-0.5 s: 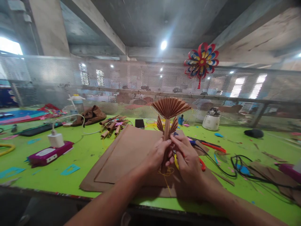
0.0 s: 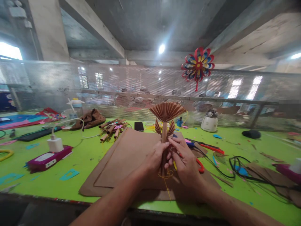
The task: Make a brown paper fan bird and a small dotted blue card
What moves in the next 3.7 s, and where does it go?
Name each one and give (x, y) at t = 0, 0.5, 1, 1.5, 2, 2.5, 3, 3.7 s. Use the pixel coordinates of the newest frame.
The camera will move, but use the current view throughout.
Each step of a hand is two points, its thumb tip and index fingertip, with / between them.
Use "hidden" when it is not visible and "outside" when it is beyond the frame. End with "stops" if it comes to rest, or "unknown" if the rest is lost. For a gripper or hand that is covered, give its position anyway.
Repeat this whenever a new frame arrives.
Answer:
brown paper fan bird with yellow strings: (165, 127) (161, 126) (159, 124) (157, 123) (152, 125) (143, 113) (125, 122) (130, 126)
left hand: (169, 143)/(169, 155) (163, 139)/(167, 149) (161, 138)/(163, 141) (160, 136)/(159, 140) (157, 134)/(156, 138) (150, 122)/(152, 124) (133, 127)/(134, 128) (133, 132)/(131, 134)
right hand: (174, 151)/(166, 140) (171, 149)/(167, 141) (174, 140)/(179, 151) (171, 146)/(171, 140) (175, 139)/(175, 145) (150, 149)/(147, 145) (125, 178)/(117, 188) outside/(124, 225)

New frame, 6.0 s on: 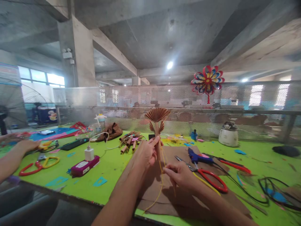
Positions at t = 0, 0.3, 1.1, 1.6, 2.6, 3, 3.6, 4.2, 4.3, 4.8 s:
brown paper fan bird with yellow strings: (157, 127) (157, 128) (169, 128) (173, 126) (173, 126) (171, 124) (170, 126) (164, 131) (165, 132) (176, 134)
left hand: (159, 137)/(159, 141) (160, 138)/(159, 140) (170, 142)/(170, 143) unknown
right hand: (164, 170)/(167, 180) (177, 174)/(185, 181) (164, 161)/(165, 161) (170, 156)/(171, 161) (177, 156)/(180, 161) (175, 154)/(178, 158) (172, 155)/(177, 162) (170, 163)/(173, 169) (169, 163)/(173, 170) (181, 144)/(183, 151)

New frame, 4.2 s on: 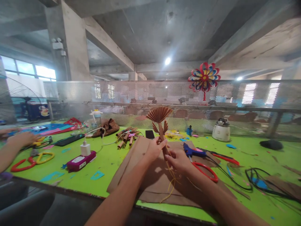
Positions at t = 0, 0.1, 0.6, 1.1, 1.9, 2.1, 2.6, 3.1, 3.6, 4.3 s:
brown paper fan bird with yellow strings: (160, 127) (161, 127) (172, 130) (177, 131) (161, 128) (156, 128) (162, 130) (162, 129) (167, 128) (169, 129)
blue hot glue gun: (193, 152) (193, 152) (193, 152) (193, 152) (193, 152) (193, 152) (191, 148) (192, 144) (194, 135) (189, 136)
left hand: (168, 141)/(167, 142) (168, 141)/(167, 143) (174, 145)/(175, 145) (176, 145)/(178, 149) (165, 138)/(163, 141) (161, 136)/(160, 139) (165, 140)/(164, 142) (167, 140)/(166, 142) (172, 141)/(170, 143) (173, 141)/(174, 144)
right hand: (165, 157)/(168, 163) (165, 157)/(168, 164) (177, 139)/(178, 146) (177, 140)/(180, 148) (180, 144)/(179, 143) (189, 135)/(190, 137) (196, 155)/(194, 152) unknown

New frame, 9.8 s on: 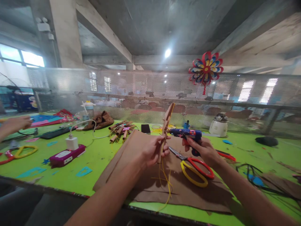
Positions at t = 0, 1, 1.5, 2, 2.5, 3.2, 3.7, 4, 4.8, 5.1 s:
brown paper fan bird with yellow strings: (166, 126) (162, 122) (176, 127) (180, 130) (178, 130) (179, 132) (180, 131) (180, 132) (174, 128) (173, 128)
blue hot glue gun: (187, 134) (179, 148) (183, 155) stops
left hand: (165, 138)/(169, 139) (162, 135)/(163, 138) (172, 145)/(174, 145) (176, 148)/(177, 147) (175, 146)/(177, 144) (175, 148)/(175, 148) (174, 147)/(175, 143) (177, 148)/(178, 145) (174, 143)/(175, 145) (175, 142)/(175, 145)
right hand: (188, 140)/(184, 145) (183, 155)/(177, 149) (187, 138)/(183, 133) (188, 138)/(186, 135) (187, 137)/(188, 135) (193, 134)/(192, 130) (193, 133)/(193, 132) (193, 132)/(192, 134) (188, 140)/(191, 133) (183, 146)/(178, 141)

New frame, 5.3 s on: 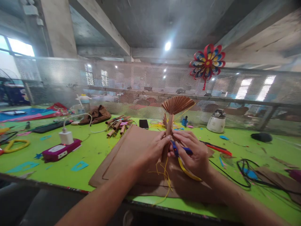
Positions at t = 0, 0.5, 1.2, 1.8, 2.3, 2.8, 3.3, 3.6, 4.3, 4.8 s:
brown paper fan bird with yellow strings: (170, 121) (170, 120) (171, 120) (171, 120) (171, 120) (171, 120) (168, 118) (163, 117) (167, 118) (165, 116)
left hand: (173, 137)/(173, 138) (170, 135)/(173, 135) (171, 135)/(174, 136) (171, 135)/(174, 136) (171, 134)/(174, 136) (170, 134)/(173, 137) (167, 131)/(169, 135) (165, 129)/(165, 131) (166, 130)/(168, 135) (165, 129)/(165, 135)

